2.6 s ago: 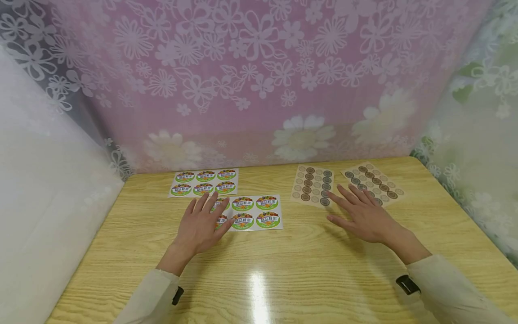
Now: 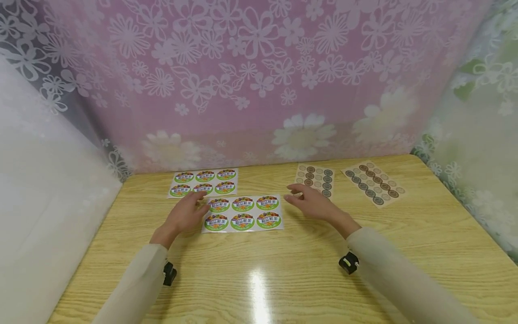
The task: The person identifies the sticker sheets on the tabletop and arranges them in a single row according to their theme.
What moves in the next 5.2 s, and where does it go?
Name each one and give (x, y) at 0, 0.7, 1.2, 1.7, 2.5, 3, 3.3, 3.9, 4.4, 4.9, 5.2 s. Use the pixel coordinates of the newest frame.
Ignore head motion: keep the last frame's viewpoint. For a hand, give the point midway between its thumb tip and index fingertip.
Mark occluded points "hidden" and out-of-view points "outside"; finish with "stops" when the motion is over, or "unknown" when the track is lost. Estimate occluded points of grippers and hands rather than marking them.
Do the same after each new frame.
left hand: (214, 198) (216, 200) (216, 201) (216, 202) (218, 204) (218, 207) (219, 207) (218, 208) (217, 206) (216, 203) (211, 204)
right hand: (291, 192) (281, 196) (278, 199) (278, 202) (276, 203) (276, 204) (276, 204) (275, 204) (276, 200) stops

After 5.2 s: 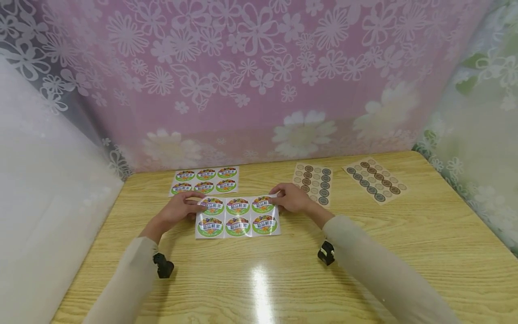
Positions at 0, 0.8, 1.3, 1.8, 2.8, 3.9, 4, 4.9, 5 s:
white sheet of green oval fruit stickers: (238, 216) (205, 228) (174, 239) (156, 249) stops
left hand: (212, 202) (180, 210) (153, 221) (137, 228) (136, 231) (146, 209) (150, 204) (177, 180) (179, 178)
right hand: (275, 197) (243, 209) (215, 218) (198, 226) (199, 229) (220, 204) (225, 197) (239, 173) (239, 172)

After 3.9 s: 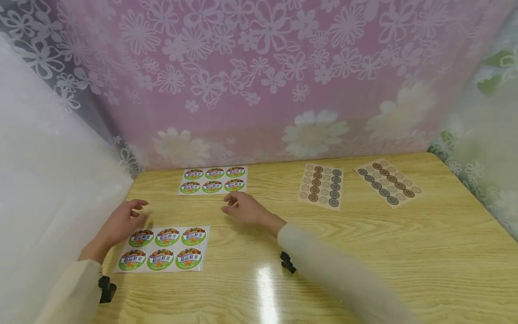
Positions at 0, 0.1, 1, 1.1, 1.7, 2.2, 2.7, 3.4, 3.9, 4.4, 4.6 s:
white sheet of green oval fruit stickers: (213, 180) (213, 180) (213, 180) (213, 180) (213, 179) (213, 180) (214, 181) (213, 182) (214, 187) (218, 189) (222, 192)
left hand: (155, 207) (159, 203) (186, 179) (188, 177) (193, 170) (194, 173) (194, 175) (195, 175) (195, 175) (197, 176) (200, 180)
right hand: (229, 204) (234, 197) (247, 173) (247, 172) (246, 170) (245, 172) (245, 173) (244, 171) (244, 171) (248, 171) (252, 174)

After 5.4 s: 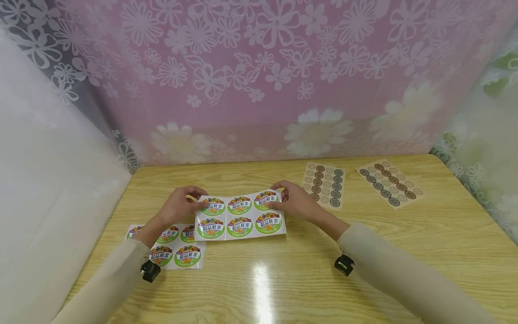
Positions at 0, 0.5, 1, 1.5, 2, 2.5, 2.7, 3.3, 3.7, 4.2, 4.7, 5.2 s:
white sheet of green oval fruit stickers: (240, 216) (251, 235) (253, 241) stops
left hand: (214, 200) (226, 217) (228, 224) (228, 226) (228, 227) (228, 227) (229, 226) (229, 220) (240, 210) (262, 197) (281, 189) (297, 180)
right hand: (274, 197) (287, 217) (290, 224) (290, 226) (289, 226) (291, 225) (293, 226) (304, 213) (317, 201) (334, 193) (346, 184) (348, 175)

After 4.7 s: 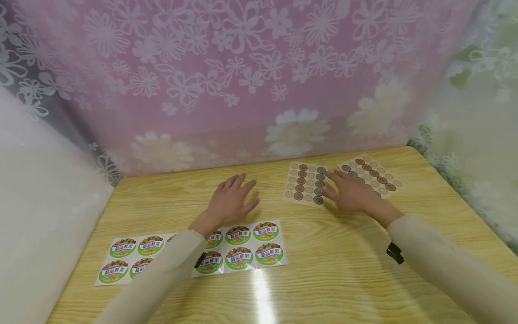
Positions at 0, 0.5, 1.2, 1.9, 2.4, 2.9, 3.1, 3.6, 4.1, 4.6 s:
left hand: (262, 191) (279, 181) (291, 174) stops
right hand: (326, 181) (329, 172) (326, 173) (320, 174) stops

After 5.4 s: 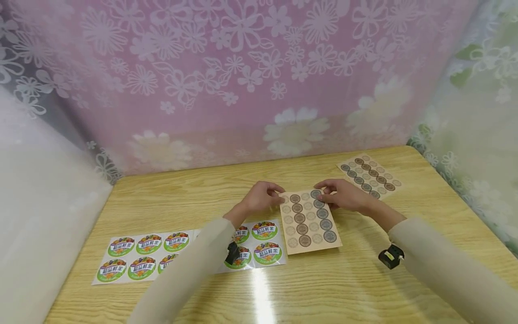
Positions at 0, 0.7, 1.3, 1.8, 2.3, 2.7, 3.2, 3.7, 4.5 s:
brown sheet of round stickers: (308, 221) (309, 236) stops
left hand: (290, 196) (291, 210) (290, 212) (290, 212) (289, 212) (290, 212) (290, 207) (297, 193) (318, 191)
right hand: (321, 192) (321, 207) (321, 208) (321, 209) (320, 210) (320, 210) (320, 207) (332, 195) (361, 176)

